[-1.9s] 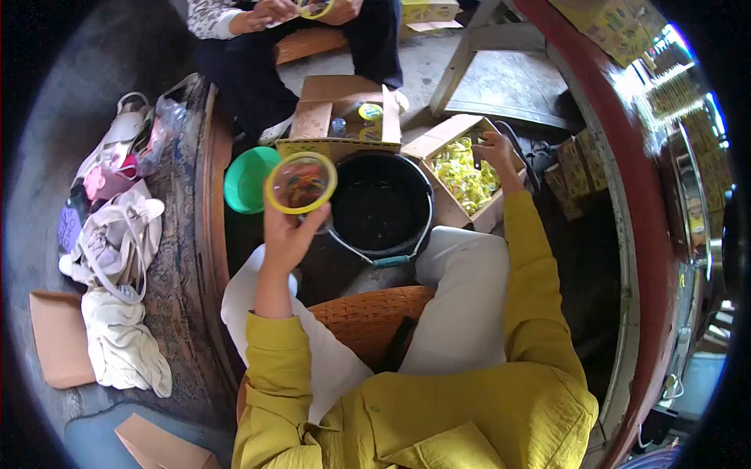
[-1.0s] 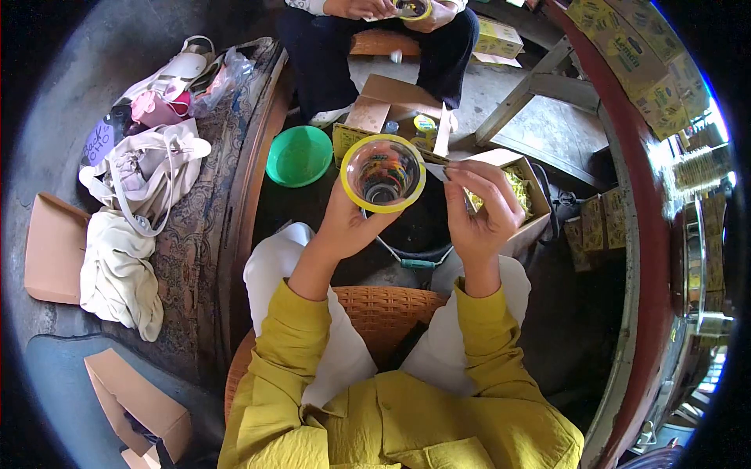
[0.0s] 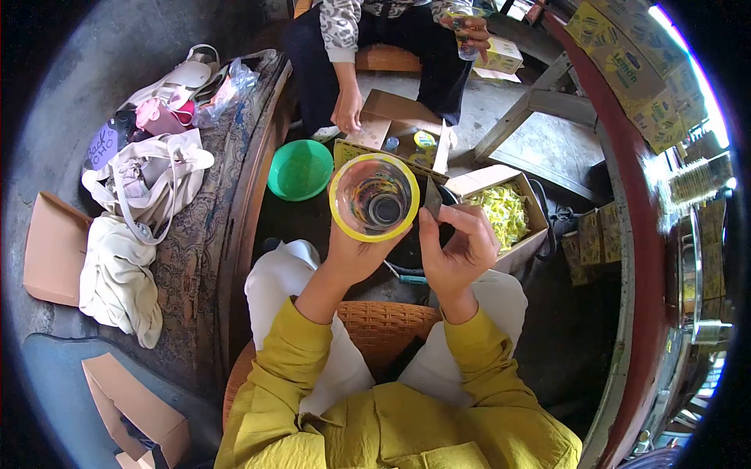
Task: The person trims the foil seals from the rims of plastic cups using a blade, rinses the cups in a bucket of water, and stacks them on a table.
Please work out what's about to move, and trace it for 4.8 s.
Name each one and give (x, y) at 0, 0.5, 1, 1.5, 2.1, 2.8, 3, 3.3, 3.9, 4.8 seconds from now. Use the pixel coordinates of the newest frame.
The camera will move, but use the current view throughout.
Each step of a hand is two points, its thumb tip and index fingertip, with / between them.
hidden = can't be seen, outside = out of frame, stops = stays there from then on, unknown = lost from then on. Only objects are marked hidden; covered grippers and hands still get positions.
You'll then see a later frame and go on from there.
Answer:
clear plastic cup with yellow rim: (374, 198) (377, 198) (388, 202) (396, 209) (396, 209) (397, 207) (396, 209) (396, 219) (384, 210) (386, 216)
small metal blade: (432, 198) (428, 200) (437, 198) (442, 191) (444, 190) (446, 186) (440, 190) (432, 192) (429, 194) (419, 208)
left hand: (407, 222)/(368, 163) (409, 224)/(372, 171) (415, 230)/(378, 173) (419, 240)/(390, 177) (418, 244)/(396, 179) (409, 242)/(395, 178) (406, 241)/(399, 179) (418, 248)/(403, 191) (411, 244)/(393, 183) (408, 245)/(394, 190)
right hand: (426, 211)/(439, 207) (424, 212)/(436, 208) (432, 207)/(443, 207) (439, 204)/(449, 201) (438, 205)/(449, 199) (446, 201)/(453, 195) (442, 204)/(449, 198) (436, 206)/(442, 200) (431, 209)/(438, 204) (437, 212)/(439, 212)

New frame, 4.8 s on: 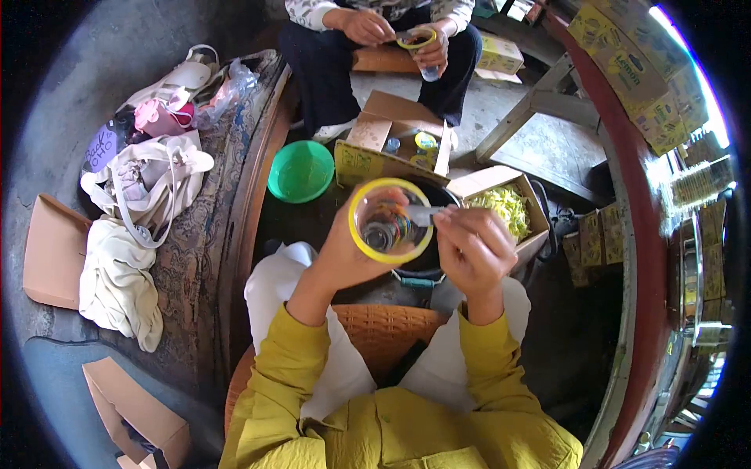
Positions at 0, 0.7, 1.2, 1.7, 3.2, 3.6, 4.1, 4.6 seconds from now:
clear plastic cup with yellow rim: (390, 222) (394, 224) (402, 227) (403, 223) (488, 156) hidden hidden hidden
small metal blade: (424, 215) (438, 216) (428, 204) (503, 181) (523, 202) (525, 210) hidden hidden
left hand: (412, 252)/(398, 196) (418, 255)/(405, 200) (421, 252)/(410, 197) (414, 241)/(403, 191) (472, 161)/(456, 140) unknown
right hand: (442, 219)/(443, 218) (458, 216)/(460, 216) (451, 207)/(450, 204) (499, 195)/(514, 178) (521, 203)/(531, 198) (525, 211)/(529, 209) unknown

